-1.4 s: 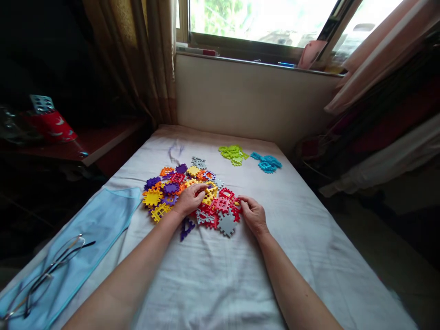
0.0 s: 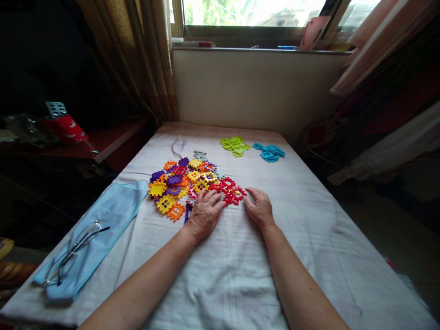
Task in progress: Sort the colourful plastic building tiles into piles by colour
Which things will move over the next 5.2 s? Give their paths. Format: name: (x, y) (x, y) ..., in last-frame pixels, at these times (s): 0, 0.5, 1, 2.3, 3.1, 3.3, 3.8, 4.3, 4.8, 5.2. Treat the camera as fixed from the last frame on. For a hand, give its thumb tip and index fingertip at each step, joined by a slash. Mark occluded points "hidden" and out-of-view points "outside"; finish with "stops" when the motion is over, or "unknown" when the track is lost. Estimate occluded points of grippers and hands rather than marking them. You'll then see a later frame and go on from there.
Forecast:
red square frame tile: (237, 193) (237, 193) (242, 189) (260, 187) (260, 187) hidden hidden hidden hidden hidden
red open-centre tile: hidden hidden hidden (226, 198) (239, 190) (259, 187) (263, 189) stops
solid grey square tile: (213, 202) (201, 196) stops
left hand: (221, 210)/(227, 204) (208, 207)/(203, 190) (182, 192)/(183, 186) (186, 195)/(187, 190) stops
right hand: (245, 196)/(243, 190) (241, 199)/(240, 190) (249, 195)/(248, 188) (223, 206)/(227, 195) (240, 197)/(244, 184) (257, 192)/(265, 183) (262, 194)/(269, 186) (263, 192)/(264, 185) (236, 203)/(236, 200) (238, 202)/(238, 204)

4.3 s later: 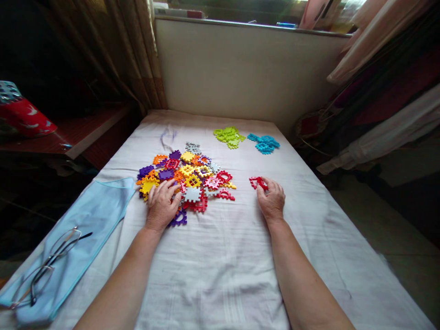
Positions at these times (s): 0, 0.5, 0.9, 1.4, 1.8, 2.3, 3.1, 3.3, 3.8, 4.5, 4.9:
red cut-out tile: (225, 194) (225, 194) (227, 194) (256, 182) (259, 182) (258, 182) (258, 182) (258, 182) (258, 182) hidden hidden
red window tile: (199, 204) (199, 204) (199, 204) (199, 204) (199, 204) (199, 204) (198, 203) (199, 203) (224, 190) (261, 182) (258, 183)
solid grey square tile: (193, 194) (193, 194) (193, 194) (193, 194) (193, 194) (192, 193) (168, 184) (170, 184) stops
left hand: (179, 193)/(181, 187) (179, 194)/(180, 187) (179, 193)/(180, 187) (179, 192)/(180, 186) (181, 192)/(181, 187) (194, 201)/(192, 188) (171, 190)/(168, 179) stops
right hand: (259, 186)/(260, 178) (232, 199)/(233, 195) (235, 198)/(234, 199) (262, 184)/(264, 186) (266, 183)/(268, 185) (254, 186)/(250, 184) (203, 210)/(202, 206) (203, 210)/(203, 208) (234, 190)/(230, 191) (273, 182)/(270, 184) (271, 183)/(268, 181)

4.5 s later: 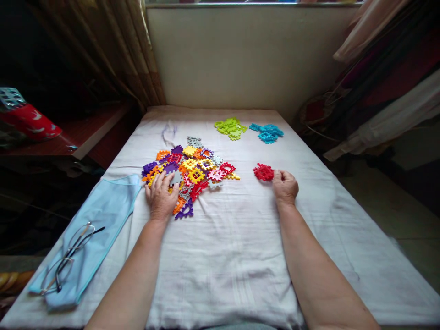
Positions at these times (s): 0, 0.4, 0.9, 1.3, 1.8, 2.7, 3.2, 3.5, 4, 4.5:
red toothed tile: (199, 188) (199, 188) (199, 188) (199, 188) (198, 189) (253, 168) (267, 171) (264, 173) stops
right hand: (276, 170)/(274, 173) (274, 172)/(271, 171) (269, 174)/(265, 172) (266, 174)/(262, 172) (206, 192)/(202, 186) (255, 170)/(255, 164) (269, 171)/(270, 168) (272, 172)/(272, 167) (230, 170)/(225, 167) (228, 172)/(227, 171)

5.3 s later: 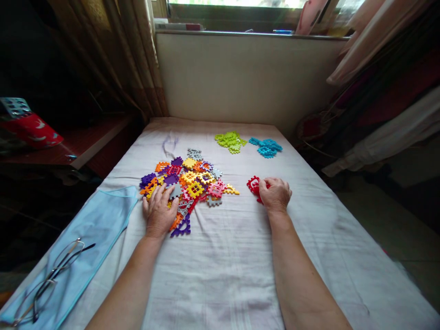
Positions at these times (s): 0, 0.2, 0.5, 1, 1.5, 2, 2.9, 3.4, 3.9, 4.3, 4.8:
red patterned tile: (216, 189) (216, 189) (216, 189) (215, 189) (234, 179) (257, 181) stops
small red cut-out tile: hidden hidden hidden hidden (221, 187) (221, 187) (221, 187) (221, 188) (267, 179) (271, 184) (269, 188)
right hand: (263, 181)/(261, 183) (264, 181)/(262, 182) (254, 179)/(252, 179) (214, 196)/(214, 186) (233, 185)/(237, 175) (254, 182)/(263, 173) (231, 188)/(227, 183) (223, 190)/(222, 189) (266, 181)/(267, 180) (267, 181)/(266, 181) (213, 193)/(213, 190)

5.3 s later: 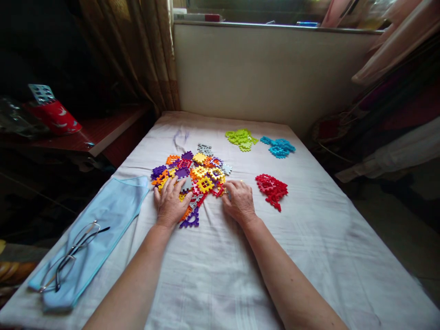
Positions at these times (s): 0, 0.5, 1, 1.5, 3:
red arch frame tile: (218, 191) (217, 191) (243, 177) (280, 179) (289, 188)
right hand: (225, 193)/(221, 187) (217, 196)/(217, 196) (250, 177)/(247, 178) (289, 180)/(287, 181) (245, 182)/(241, 186)

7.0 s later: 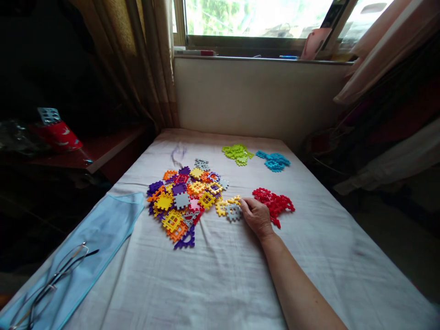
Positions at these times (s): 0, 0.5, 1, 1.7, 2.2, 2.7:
solid red square tile: (197, 215) (197, 215) (197, 215) (198, 216) (226, 213) (221, 229)
right hand: (241, 201)/(238, 203) (242, 201)/(238, 203) (225, 204)/(222, 206) (201, 219)/(204, 216) (228, 201)/(232, 212) (226, 224)/(226, 219)

